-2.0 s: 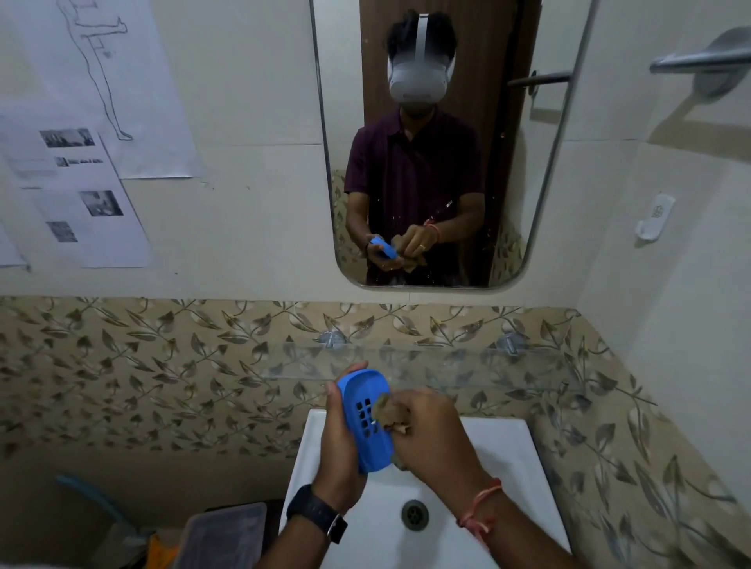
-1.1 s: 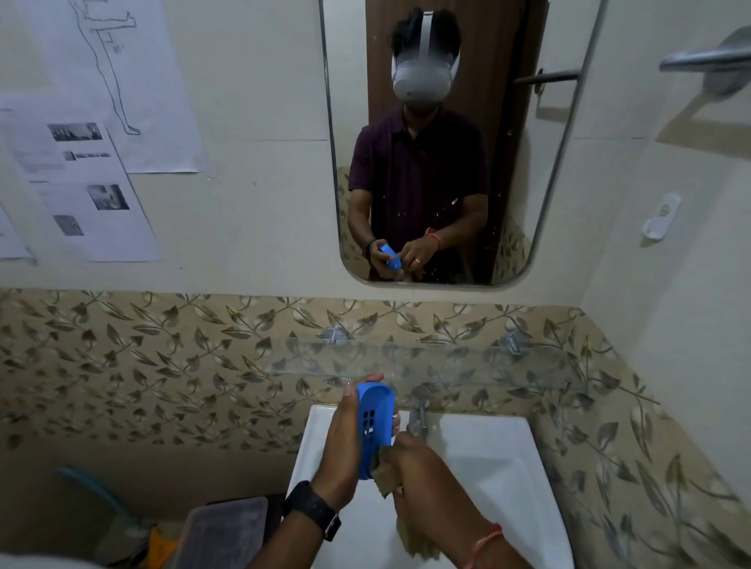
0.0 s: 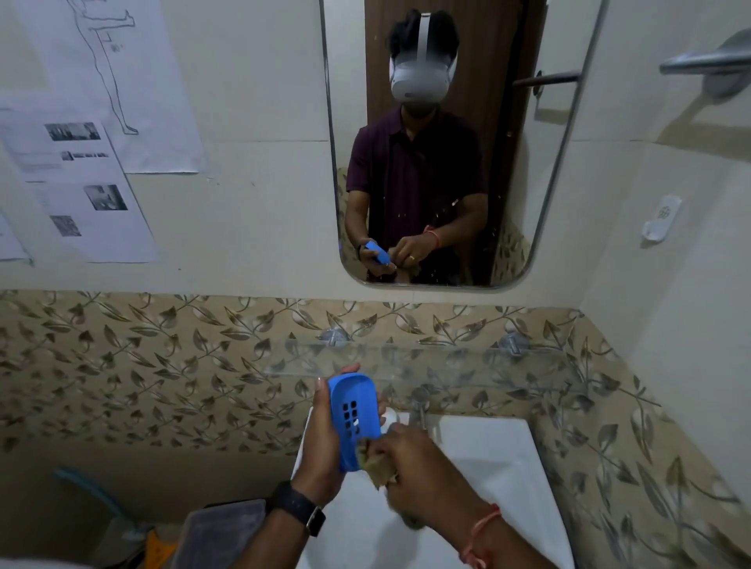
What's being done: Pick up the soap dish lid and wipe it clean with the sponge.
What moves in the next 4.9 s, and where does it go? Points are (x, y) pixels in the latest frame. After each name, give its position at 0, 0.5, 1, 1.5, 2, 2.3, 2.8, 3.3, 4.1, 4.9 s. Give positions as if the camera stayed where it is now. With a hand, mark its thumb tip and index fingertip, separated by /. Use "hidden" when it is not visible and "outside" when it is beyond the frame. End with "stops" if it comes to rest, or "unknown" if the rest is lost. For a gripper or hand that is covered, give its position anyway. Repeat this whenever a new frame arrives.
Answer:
blue soap dish base: (354, 419) (365, 433) (375, 435) (379, 434) (385, 439) (378, 434) (376, 443) (393, 434) (404, 415) (403, 402)
olive green sponge cloth: (378, 463) (377, 476) (395, 479) (397, 441) (398, 406) (399, 430) (445, 409) (407, 504) (395, 496) (415, 477)
left hand: (328, 379)/(363, 372) (341, 393)/(377, 388) (352, 389)/(385, 384) (354, 389)/(390, 381) (359, 389)/(396, 384) (353, 389)/(389, 385) (358, 395)/(385, 391) (378, 390)/(407, 389) (397, 379)/(421, 374) (395, 382)/(411, 375)
right hand: (382, 458)/(368, 464) (377, 472)/(365, 488) (395, 484)/(381, 484) (405, 443)/(391, 445) (395, 408)/(380, 395) (406, 428)/(392, 430) (455, 416)/(432, 398) (392, 484)/(387, 502) (384, 463)/(376, 465) (396, 442)/(385, 430)

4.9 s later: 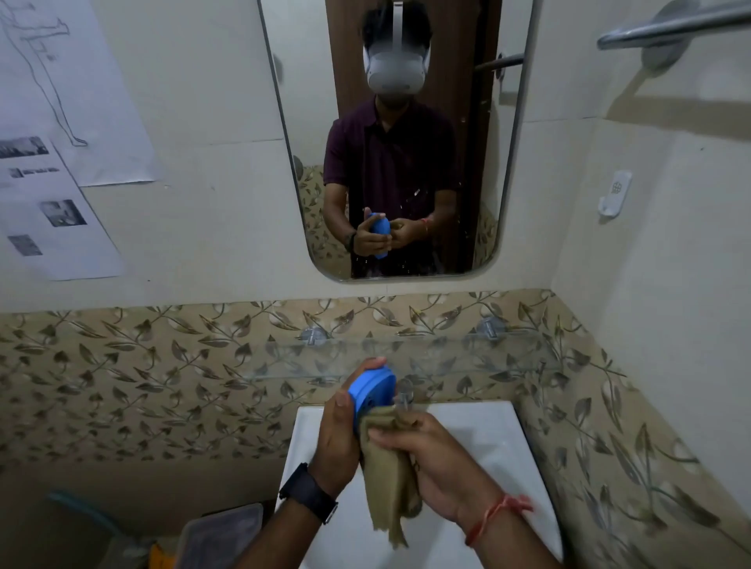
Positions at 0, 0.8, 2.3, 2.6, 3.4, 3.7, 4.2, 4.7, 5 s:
blue soap dish base: (372, 394) (363, 425) (335, 426) (339, 435) (344, 435) (359, 427) (356, 422) (347, 417) (350, 427)
olive green sponge cloth: (386, 467) (389, 403) (358, 462) (429, 459) (434, 489) (374, 441) (378, 527) (407, 494) (404, 475)
left hand: (360, 375)/(381, 367) (340, 371)/(375, 365) (304, 384)/(344, 374) (307, 389)/(346, 380) (331, 387)/(358, 377) (340, 385)/(376, 374) (340, 385)/(364, 372) (308, 387)/(330, 362) (316, 386)/(343, 365)
right hand: (366, 434)/(356, 424) (397, 412)/(380, 386) (368, 477)/(337, 477) (430, 428)/(405, 419) (427, 463)/(413, 471) (374, 441)/(359, 417) (377, 499)/(355, 479) (421, 477)/(400, 468) (400, 456)/(392, 452)

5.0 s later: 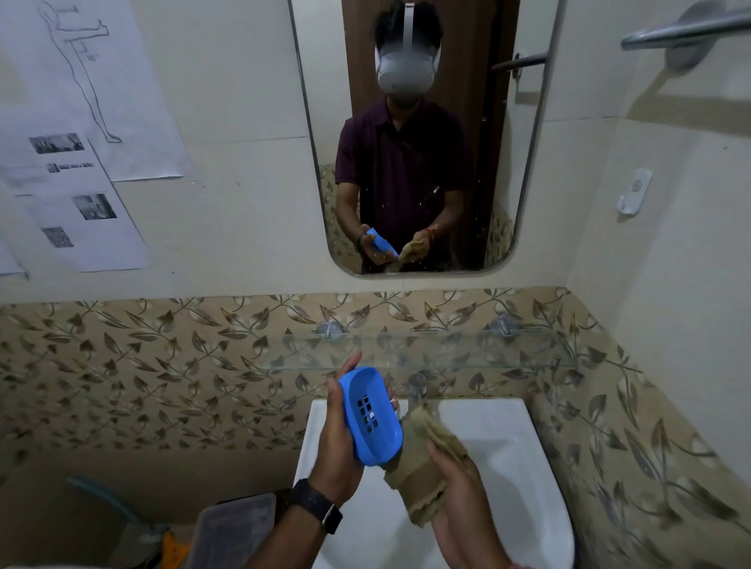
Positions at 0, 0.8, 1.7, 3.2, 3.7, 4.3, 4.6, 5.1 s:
blue soap dish base: (371, 415) (403, 416) (424, 418) (376, 420) (379, 438) (367, 432) (391, 451) (385, 449)
olive green sponge cloth: (422, 463) (441, 442) (456, 430) (456, 417) (389, 412) (400, 465) (410, 421) (406, 431)
left hand: (339, 375)/(364, 356) (394, 411)/(381, 404) (415, 429)/(395, 436) (392, 454)/(354, 362) (400, 449)/(372, 380) (382, 450)/(359, 393) (401, 462)/(391, 403) (387, 452)/(387, 406)
right hand: (419, 445)/(411, 441) (441, 424)/(443, 397) (465, 411)/(453, 392) (460, 422)/(450, 387) (383, 417)/(367, 382) (392, 467)/(376, 429) (402, 417)/(389, 391) (398, 436)/(384, 408)

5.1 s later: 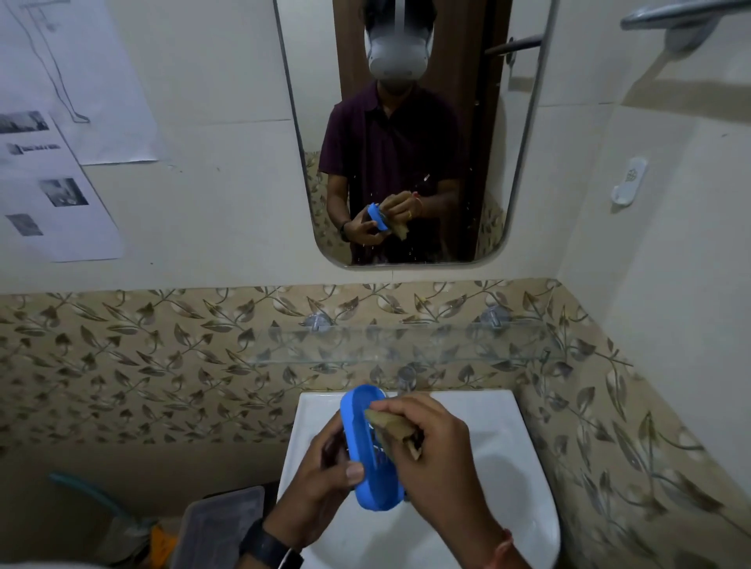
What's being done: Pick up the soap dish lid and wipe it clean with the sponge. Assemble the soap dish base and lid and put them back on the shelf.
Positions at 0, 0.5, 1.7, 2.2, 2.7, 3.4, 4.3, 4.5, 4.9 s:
blue soap dish base: (372, 447) (368, 448) (362, 498) (353, 498) (372, 462) (349, 458) (313, 441) (316, 441) (328, 440)
white soap dish lid: (371, 404) (371, 404) (371, 404) (371, 404) (371, 404) (371, 404) (371, 404) (371, 461) (392, 477)
olive green sponge cloth: (394, 427) (393, 421) (501, 462) (497, 440) (494, 418) stops
left hand: (374, 450)/(374, 402) (370, 451)/(370, 399) (351, 492)/(358, 461) (270, 486)/(276, 459) (383, 478)/(363, 429) (314, 423)/(352, 421) (297, 412)/(320, 404) (296, 414)/(320, 404) (309, 409)/(333, 400)
right hand: (385, 434)/(371, 405) (379, 421)/(372, 407) (514, 452)/(514, 445) unknown

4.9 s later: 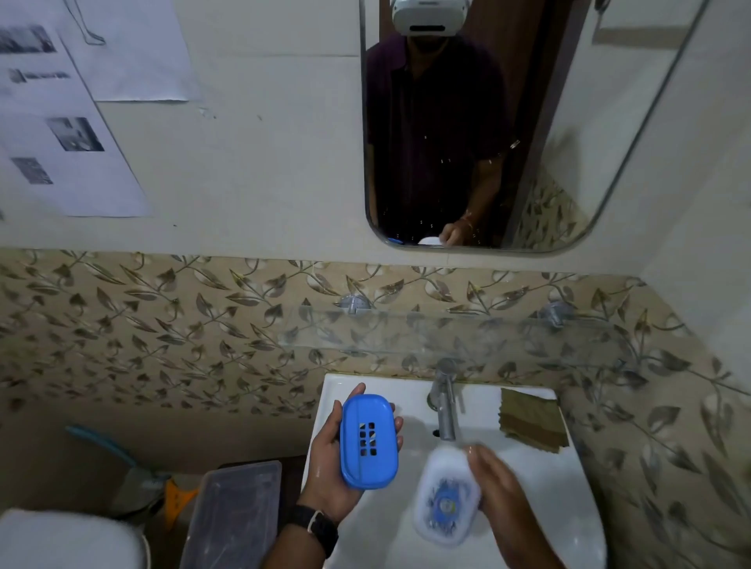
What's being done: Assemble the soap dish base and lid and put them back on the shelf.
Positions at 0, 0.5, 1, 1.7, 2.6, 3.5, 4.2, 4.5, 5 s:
blue soap dish base: (368, 440) (403, 444) (422, 465) (414, 455) (411, 450) (467, 407) (462, 332) stops
white soap dish lid: (447, 495) (436, 431) (433, 441) (432, 434) (430, 439) (469, 378) (464, 310) stops
left hand: (349, 405)/(374, 394) (400, 401)/(435, 400) (406, 411)/(439, 414) (413, 396)/(446, 403) (390, 396)/(432, 392) (437, 388)/(431, 374) (435, 309)/(433, 309) (434, 307)/(430, 307) (502, 376)/(510, 370)
right hand: (461, 453)/(446, 460) (416, 377)/(423, 386) (419, 382)/(424, 406) (408, 423)/(421, 390) (404, 448)/(424, 384) (502, 380)/(504, 374) (497, 310)/(497, 315) (492, 305)/(494, 313) (613, 376)/(597, 371)

